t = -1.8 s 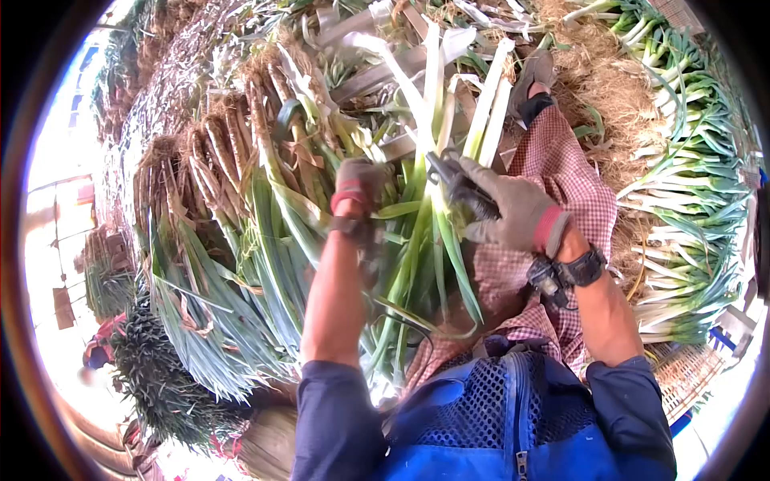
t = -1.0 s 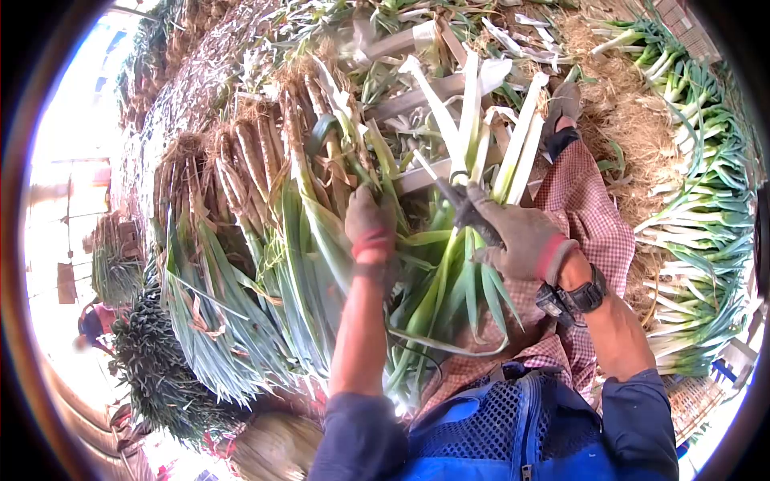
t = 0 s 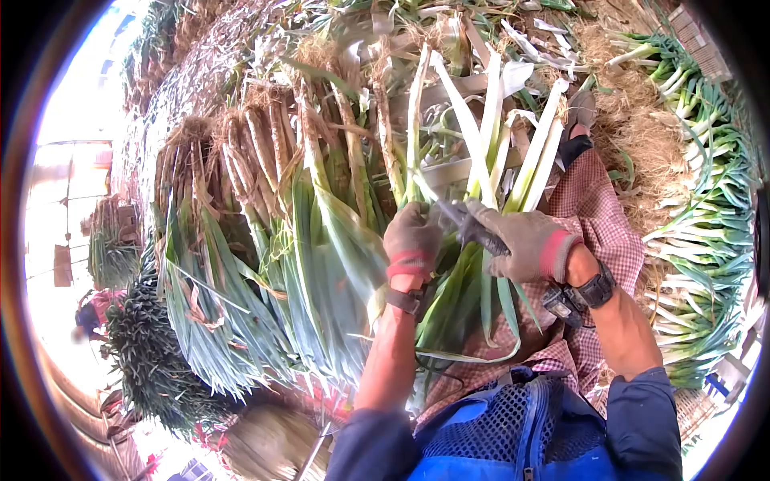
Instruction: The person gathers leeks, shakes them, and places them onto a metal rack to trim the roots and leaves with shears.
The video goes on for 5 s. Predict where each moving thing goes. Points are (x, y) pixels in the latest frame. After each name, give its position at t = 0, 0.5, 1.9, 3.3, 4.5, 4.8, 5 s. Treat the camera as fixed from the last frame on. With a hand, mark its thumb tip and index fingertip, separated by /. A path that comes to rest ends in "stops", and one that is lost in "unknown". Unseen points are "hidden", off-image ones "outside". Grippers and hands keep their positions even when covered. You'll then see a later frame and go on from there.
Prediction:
black hand tool with metal tip: (462, 220) (443, 176) (456, 226) (504, 217) (430, 234) (399, 164) (408, 169)
slender leek: (413, 180) (400, 164) (411, 169) (455, 173) stops
long curved leek: (395, 178) (395, 178) (395, 178) (395, 178) (395, 211) (390, 201) (392, 202)
long blue-green leek leaf: hidden hidden hidden (379, 112) (467, 82) stops
left hand: (436, 209)/(425, 210) (409, 184)/(397, 186) (426, 185)/(400, 194) (294, 51)/(302, 52) (407, 241)/(411, 232) (410, 228)/(403, 226) (418, 226)/(396, 226)
right hand: (491, 260)/(477, 192) (468, 207)/(455, 154) (477, 268)/(469, 211) (516, 261)/(514, 191) (459, 267)/(435, 210) (418, 190)/(406, 141) (429, 202)/(417, 153)

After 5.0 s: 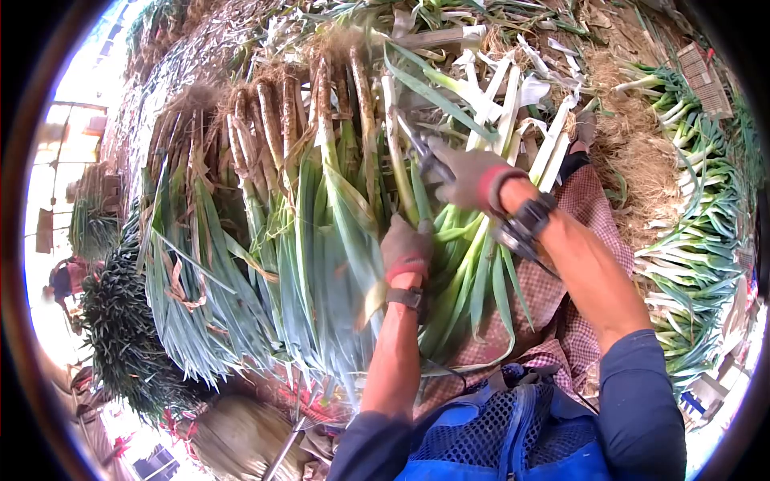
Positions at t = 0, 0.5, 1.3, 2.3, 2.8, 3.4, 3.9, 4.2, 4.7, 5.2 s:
black hand tool with metal tip: (428, 158) (447, 205) (495, 221) (511, 225) (514, 224) (477, 233) (522, 190) (468, 216) (414, 188) (382, 93)
long curved leek: (404, 190) (407, 195) (426, 166) (419, 129) (421, 144) stops
medium leek: (368, 168) (368, 168) (368, 168) (368, 168) (368, 168) (368, 168) (376, 148) (376, 162) (374, 158) (373, 145)
left hand: (426, 217)/(402, 215) (431, 216)/(402, 217) (444, 192)/(432, 186) (446, 150)/(433, 151) (405, 17)/(405, 24) (395, 157)/(392, 159) (402, 165)/(393, 160) (369, 194)/(366, 188) (390, 196)/(381, 188) (391, 172)/(368, 151)
right hand: (447, 192)/(438, 144) (471, 235)/(452, 181) (514, 260)/(502, 198) (523, 265)/(520, 202) (525, 270)/(526, 203) (500, 279)/(492, 210) (521, 240)/(532, 175) (487, 260)/(481, 190) (443, 222)/(427, 170) (400, 117)/(392, 82)

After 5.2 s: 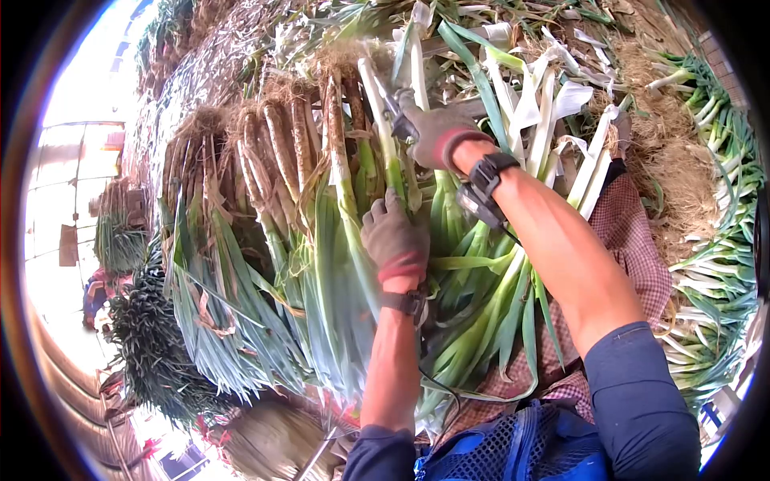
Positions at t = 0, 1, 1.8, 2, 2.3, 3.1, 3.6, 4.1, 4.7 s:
black hand tool with metal tip: (399, 118) (480, 249) (471, 221) (471, 230) (485, 280) (515, 289) (494, 278) (459, 273) (414, 288)
medium leek: (395, 178) (431, 206) (424, 198) (427, 206) (431, 233) (477, 246) (461, 259) stops
thick leek: (344, 192) (344, 192) (344, 192) (344, 192) (344, 192) (344, 192) (344, 192) (349, 210) (353, 250)
left hand: (416, 207)/(389, 185) (407, 207)/(405, 214) (421, 213)/(406, 206) (418, 224)/(405, 220) (420, 242)/(402, 231) (454, 253)/(454, 240) (424, 217)/(416, 218) (368, 223)/(346, 219) (265, 209)/(309, 191)
right hand: (422, 146)/(409, 102) (505, 299)/(490, 235) (491, 268)/(481, 198) (493, 273)/(483, 205) (513, 322)/(496, 250) (534, 334)/(528, 253) (511, 322)/(502, 247) (489, 323)/(475, 248) (449, 325)/(422, 263)

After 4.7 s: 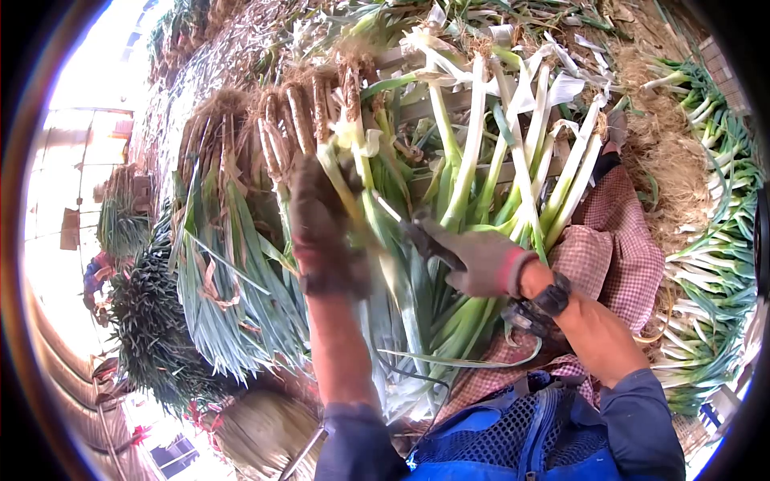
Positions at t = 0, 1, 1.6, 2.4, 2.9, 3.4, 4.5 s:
black hand tool with metal tip: (423, 239) (427, 194) (450, 236) (432, 179) (473, 221) (485, 241) (464, 169)
thick leek: (371, 198) (368, 181) (396, 196) (412, 230) (389, 210) (417, 230) (438, 205)
left hand: (296, 155)/(334, 146) (280, 136)/(299, 129) (414, 210)/(393, 211) (433, 267)/(412, 265) (400, 225)/(390, 209) (430, 252)/(422, 236) (387, 169)/(376, 177)
right hand: (456, 275)/(431, 217) (453, 225)/(440, 172) (475, 276)/(461, 211) (447, 215)/(442, 154) (492, 262)/(483, 193) (504, 286)/(493, 210) (493, 208)/(472, 149)

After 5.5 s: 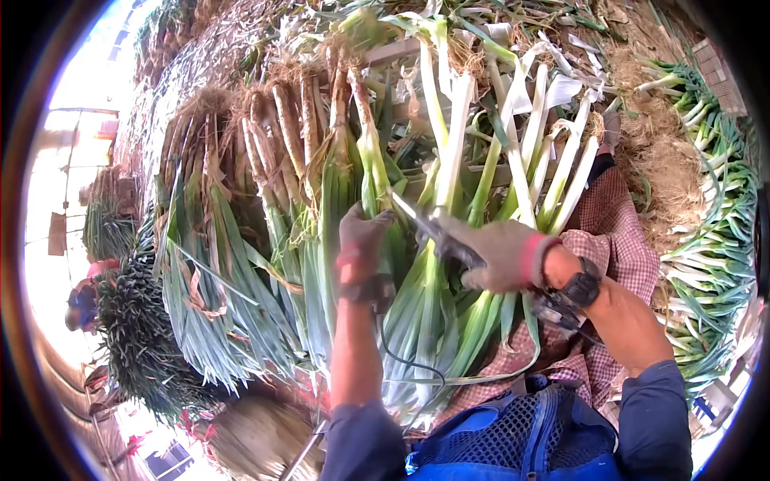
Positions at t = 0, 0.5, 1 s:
black hand tool with metal tip: (438, 236) (384, 133) (416, 166)
left hand: (390, 209)/(383, 198) (391, 199)/(371, 185) (392, 193)/(372, 186)
right hand: (471, 275)/(449, 211) (411, 153)/(396, 115) (447, 197)/(429, 158)

